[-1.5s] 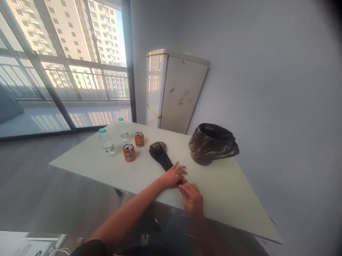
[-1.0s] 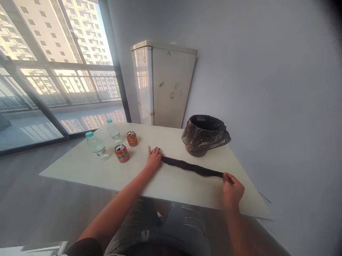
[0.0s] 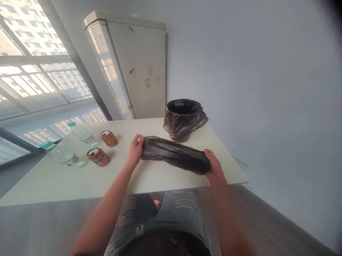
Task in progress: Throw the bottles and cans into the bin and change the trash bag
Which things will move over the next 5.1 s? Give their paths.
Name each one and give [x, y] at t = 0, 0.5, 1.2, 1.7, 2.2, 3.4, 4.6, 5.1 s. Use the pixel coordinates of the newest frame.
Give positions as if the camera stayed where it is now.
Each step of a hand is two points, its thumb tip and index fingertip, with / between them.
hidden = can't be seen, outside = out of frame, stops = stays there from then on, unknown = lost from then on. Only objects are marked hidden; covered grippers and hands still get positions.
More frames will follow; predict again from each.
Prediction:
loose black trash bag: [174, 154] [172, 155] [165, 155] [169, 156] [164, 155] [164, 153] [165, 155] [161, 167]
left hand: [143, 137]/[144, 142] [152, 149]/[151, 143] [190, 157]/[192, 149] [160, 153]/[161, 145] [176, 155]/[177, 149] [183, 154]/[182, 145] [186, 177]/[183, 167] [153, 177]/[156, 171]
right hand: [206, 151]/[205, 153] [196, 152]/[194, 145] [191, 159]/[188, 148] [189, 159]/[188, 150] [189, 160]/[187, 150] [189, 160]/[187, 150] [191, 151]/[195, 155] [199, 184]/[201, 184]

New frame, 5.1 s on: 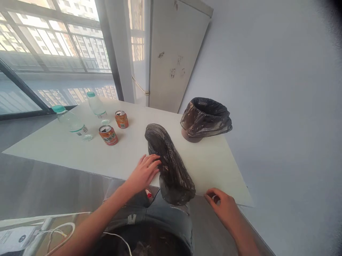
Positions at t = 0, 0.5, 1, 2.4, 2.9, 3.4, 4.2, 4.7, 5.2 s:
loose black trash bag: [170, 164] [166, 166] [160, 170] [162, 143] [159, 141] [159, 142] [162, 141] [160, 139] [156, 141]
left hand: [159, 172]/[163, 166] [153, 192]/[164, 189] [141, 191]/[152, 190] [153, 137]/[156, 132] [161, 142]/[160, 133] [158, 140]/[160, 131] [149, 143]/[147, 139] [145, 147]/[148, 149] [144, 136]/[143, 139]
right hand: [205, 193]/[205, 193] [192, 191]/[179, 189] [180, 195]/[173, 199] [169, 133]/[169, 136] [166, 141]/[162, 135] [161, 144]/[160, 134] [174, 134]/[173, 138] [164, 157]/[163, 149] [168, 136]/[167, 138]

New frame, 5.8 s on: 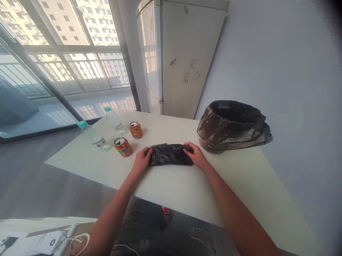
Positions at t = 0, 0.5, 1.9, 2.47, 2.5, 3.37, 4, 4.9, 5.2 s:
left hand: [153, 150]/[151, 155] [175, 157]/[174, 147] [162, 149]/[167, 142] [163, 154]/[160, 144] [163, 154]/[160, 144] [158, 160]/[156, 167] [159, 164]/[159, 163] [167, 162]/[166, 152] [166, 163]/[165, 154]
right hand: [184, 149]/[182, 147] [185, 150]/[181, 143] [177, 154]/[177, 144] [173, 159]/[171, 148] [173, 159]/[171, 148] [171, 172]/[167, 162] [176, 161]/[168, 156] [168, 160]/[164, 150] [167, 160]/[164, 153]

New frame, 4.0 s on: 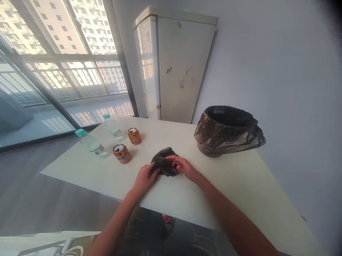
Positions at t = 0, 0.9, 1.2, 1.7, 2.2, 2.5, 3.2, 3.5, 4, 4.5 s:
left hand: [159, 169]/[159, 169] [166, 167]/[166, 157] [166, 168]/[165, 159] [163, 176]/[165, 166] [162, 161]/[165, 159] [163, 168]/[166, 166] [160, 165]/[165, 161] [162, 168]/[165, 157] [166, 166]/[165, 160] [164, 164]/[166, 163]
right hand: [176, 166]/[168, 162] [167, 166]/[163, 156] [167, 166]/[163, 158] [170, 173]/[166, 159] [174, 161]/[170, 159] [173, 166]/[168, 162] [175, 166]/[164, 161] [171, 171]/[163, 160] [172, 170]/[166, 169] [171, 165]/[167, 155]

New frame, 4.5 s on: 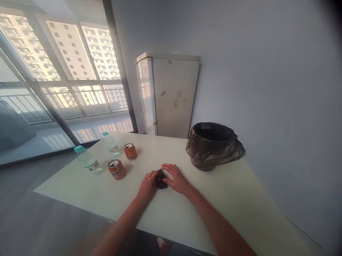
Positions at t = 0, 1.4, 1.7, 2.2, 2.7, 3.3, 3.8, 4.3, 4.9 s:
loose black trash bag: [161, 179] [241, 201] [237, 198] [231, 203] [238, 203] stops
small bin with black liner: [213, 146] [213, 146] [213, 146] [213, 146] [210, 145] [166, 160] stops
clear plastic bottle with teal cap: [89, 161] [89, 161] [89, 161] [89, 161] [89, 161] [89, 161] [97, 150] [115, 126] [170, 147]
left hand: [158, 179]/[160, 178] [159, 179]/[159, 184] [159, 180]/[159, 187] [160, 180]/[160, 188] [160, 182]/[159, 190] [97, 156]/[74, 150] [101, 154]/[87, 148] [119, 140]/[97, 118] [172, 152]/[169, 145]
right hand: [164, 180]/[160, 170] [240, 207]/[238, 196] [228, 214]/[230, 197] [223, 207]/[225, 191] [201, 143]/[206, 139] [154, 171]/[155, 161] [195, 184]/[195, 186] [198, 186]/[198, 189] [198, 187]/[197, 188]

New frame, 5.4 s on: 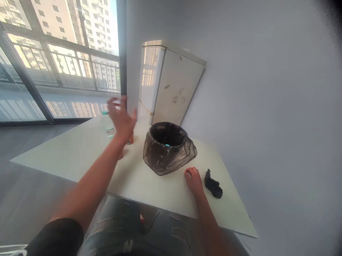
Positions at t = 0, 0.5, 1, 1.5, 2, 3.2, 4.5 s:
clear plastic bottle with teal cap: [107, 123] [111, 126] [168, 117] [177, 144] stops
orange soda can: [121, 154] [121, 154] [121, 154] [121, 154] [117, 149] [165, 136] hidden
orange soda can: [130, 138] [130, 138] [130, 138] [130, 138] [130, 138] [130, 138] [167, 133]
left hand: [137, 108]/[130, 102] [117, 114]/[109, 113] [169, 105]/[166, 98] [174, 131]/[176, 130] [121, 149]/[115, 138] [148, 117]/[147, 115] [166, 123]/[165, 119]
right hand: [187, 173]/[185, 174] [187, 173]/[185, 173] [187, 173]/[186, 173] [187, 173]/[186, 174] [186, 173]/[185, 174] [187, 173]/[186, 174] [189, 168]/[189, 168]

